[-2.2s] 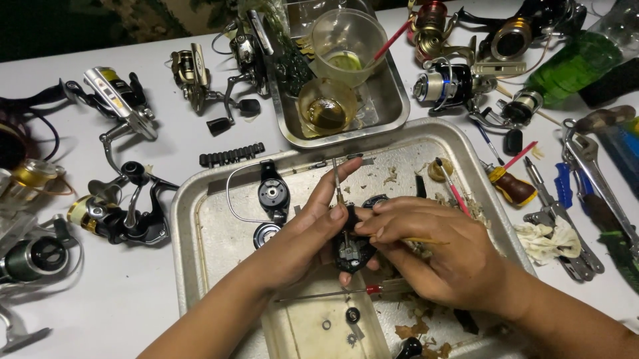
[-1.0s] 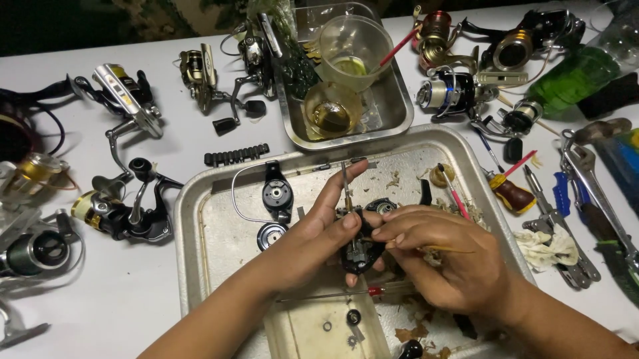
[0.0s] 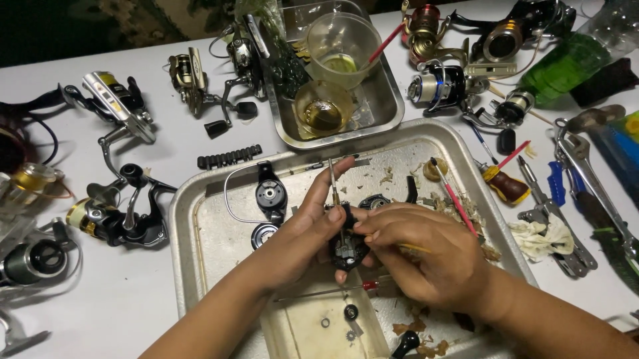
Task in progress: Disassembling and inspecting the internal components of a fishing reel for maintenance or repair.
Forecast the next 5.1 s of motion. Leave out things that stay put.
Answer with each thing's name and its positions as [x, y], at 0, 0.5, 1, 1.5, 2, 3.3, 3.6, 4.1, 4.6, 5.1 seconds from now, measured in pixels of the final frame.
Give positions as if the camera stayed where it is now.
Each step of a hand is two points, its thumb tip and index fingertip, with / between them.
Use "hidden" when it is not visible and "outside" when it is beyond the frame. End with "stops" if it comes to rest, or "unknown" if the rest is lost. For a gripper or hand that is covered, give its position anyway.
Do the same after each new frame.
black fishing reel body with shaft: [347, 243] [352, 245] [324, 212] [309, 192] [312, 197] [326, 197] [331, 198] [336, 202] [323, 182] [323, 182]
black reel side cover with drive gear: [374, 203] [374, 203] [374, 203] [373, 210] [399, 201] [437, 167] [429, 178] [440, 176] [379, 177] [342, 181]
thin wooden stick: [401, 245] [417, 230] hidden hidden hidden hidden hidden hidden hidden hidden
left hand: [341, 211]/[353, 159] [343, 215]/[355, 161] [301, 181]/[311, 126] [286, 168]/[284, 118] [294, 180]/[285, 120] [304, 182]/[304, 127] [306, 182]/[300, 128] [316, 192]/[307, 133] [313, 193]/[307, 124] [322, 207]/[304, 130]
right hand: [373, 246]/[377, 240] [395, 244]/[401, 226] [446, 262]/[437, 248] [378, 228]/[370, 194] [401, 230]/[390, 188] [459, 201]/[426, 129] [447, 207]/[432, 164] [467, 188]/[437, 138] [378, 206]/[376, 149] [341, 213]/[344, 160]

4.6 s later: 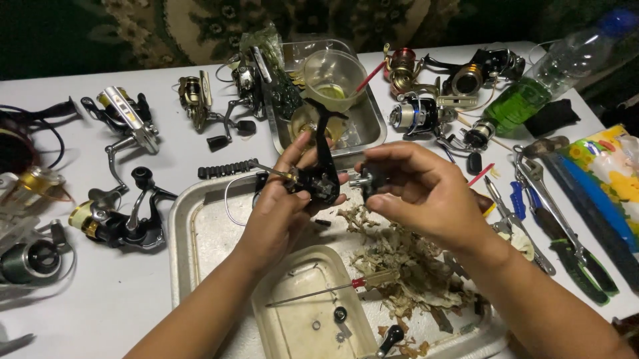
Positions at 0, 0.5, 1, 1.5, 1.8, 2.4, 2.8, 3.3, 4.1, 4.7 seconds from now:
black reel side cover with drive gear: [368, 182] [336, 183] [339, 187] [340, 189] [342, 192] [344, 193] [342, 206] [340, 213] [375, 201] [372, 193]
left hand: [311, 195]/[307, 136] [320, 204]/[306, 139] [328, 208]/[310, 140] [326, 206]/[315, 143] [325, 212]/[318, 145] [323, 210]/[315, 145] [332, 212]/[313, 144] [336, 217]/[315, 144] [354, 225]/[311, 140] [353, 228]/[327, 155]
right hand: [368, 204]/[366, 157] [337, 209]/[341, 162] [340, 213]/[344, 176] [337, 215]/[338, 185] [335, 217]/[340, 185] [344, 215]/[349, 179] [351, 221]/[352, 197] [350, 227]/[351, 211] [393, 216]/[378, 146] [391, 208]/[390, 175]

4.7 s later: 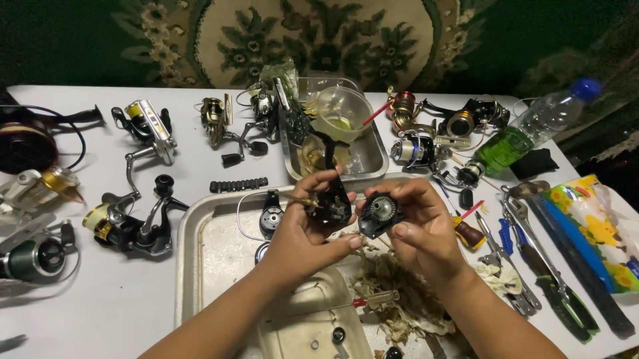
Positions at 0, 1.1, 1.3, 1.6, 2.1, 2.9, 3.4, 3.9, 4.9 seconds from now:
black fishing reel body with shaft: [332, 206] [334, 214] [334, 213] [335, 212] [326, 206] [343, 218] [348, 227] [348, 228] [344, 223]
black reel side cover with drive gear: [380, 213] [354, 212] [354, 212] [353, 212] [342, 202] [361, 219] [364, 232] [364, 234] [359, 226]
left hand: [361, 245]/[338, 178] [360, 240]/[354, 199] [358, 238]/[351, 198] [357, 238]/[352, 198] [342, 222]/[341, 188] [359, 232]/[362, 204] [358, 235]/[368, 220] [358, 236]/[369, 218] [353, 230]/[362, 214]
right hand: [397, 229]/[397, 199] [361, 237]/[371, 220] [362, 237]/[370, 225] [370, 238]/[383, 219] [381, 208]/[393, 226] [385, 225]/[380, 211] [380, 239]/[377, 228] [381, 243]/[380, 236] [408, 309]/[406, 306]

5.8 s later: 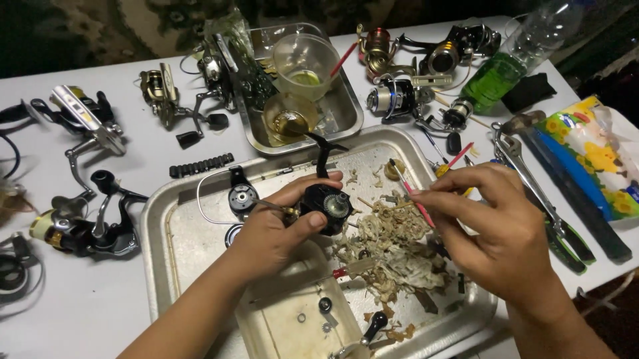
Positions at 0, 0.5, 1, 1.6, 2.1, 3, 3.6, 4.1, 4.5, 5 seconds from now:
black fishing reel body with shaft: [318, 204] [323, 207] [324, 209] [327, 209] [315, 202] [301, 195] [311, 204] [313, 209] stops
black reel side cover with drive gear: [334, 206] [340, 212] [340, 214] [343, 214] [331, 203] [323, 186] [346, 181] [369, 176] [339, 205] [330, 209]
thin wooden stick: [411, 195] [381, 198] [379, 201] [373, 208] [421, 219] hidden hidden hidden hidden hidden
left hand: [328, 217]/[340, 189] [334, 222]/[345, 194] [332, 223]/[346, 195] [333, 224]/[347, 195] [323, 211]/[336, 185] [327, 214]/[320, 165] [325, 208]/[328, 171] [295, 198]/[310, 160] [306, 197]/[305, 153] [308, 201]/[305, 151]
right hand: [426, 205]/[415, 194] [391, 202]/[383, 193] [387, 201]/[378, 201] [389, 210]/[380, 205] [426, 236]/[418, 226] [330, 218]/[335, 168] [368, 181]/[352, 159] [392, 166]/[371, 148] [334, 235]/[341, 187] [319, 231]/[323, 199]

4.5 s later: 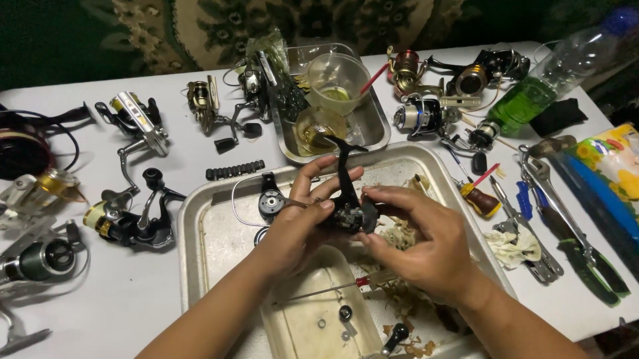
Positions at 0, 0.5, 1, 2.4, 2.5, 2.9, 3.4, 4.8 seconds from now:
black reel side cover with drive gear: [368, 212] [359, 216] [358, 218] [356, 218] stops
left hand: [337, 203]/[337, 162] [340, 206]/[338, 160] [343, 210]/[343, 163] [339, 210]/[343, 164] [341, 211]/[343, 165] stops
right hand: [362, 241]/[371, 195] [347, 237]/[353, 205] [345, 237]/[353, 208] [347, 235]/[352, 211] [346, 237]/[352, 210] [344, 237]/[352, 207] [347, 230]/[347, 196] [350, 230]/[346, 201]

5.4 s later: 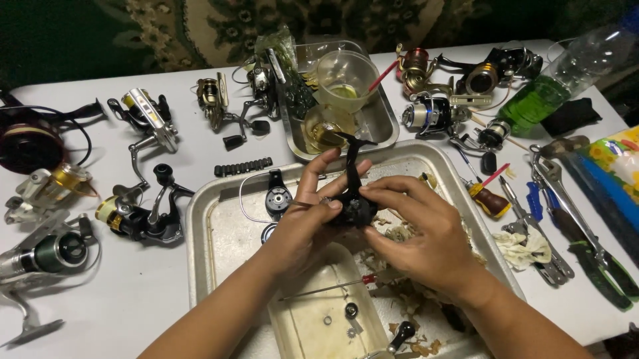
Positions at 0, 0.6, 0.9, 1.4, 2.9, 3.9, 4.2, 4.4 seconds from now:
left hand: [345, 203]/[342, 153] [340, 199]/[341, 157] [343, 203]/[340, 149] [341, 202]/[327, 142] stops
right hand: [363, 230]/[365, 189] [364, 228]/[371, 188] [357, 232]/[363, 193] [353, 233]/[358, 200] [353, 229]/[360, 207] [352, 231]/[359, 200] stops

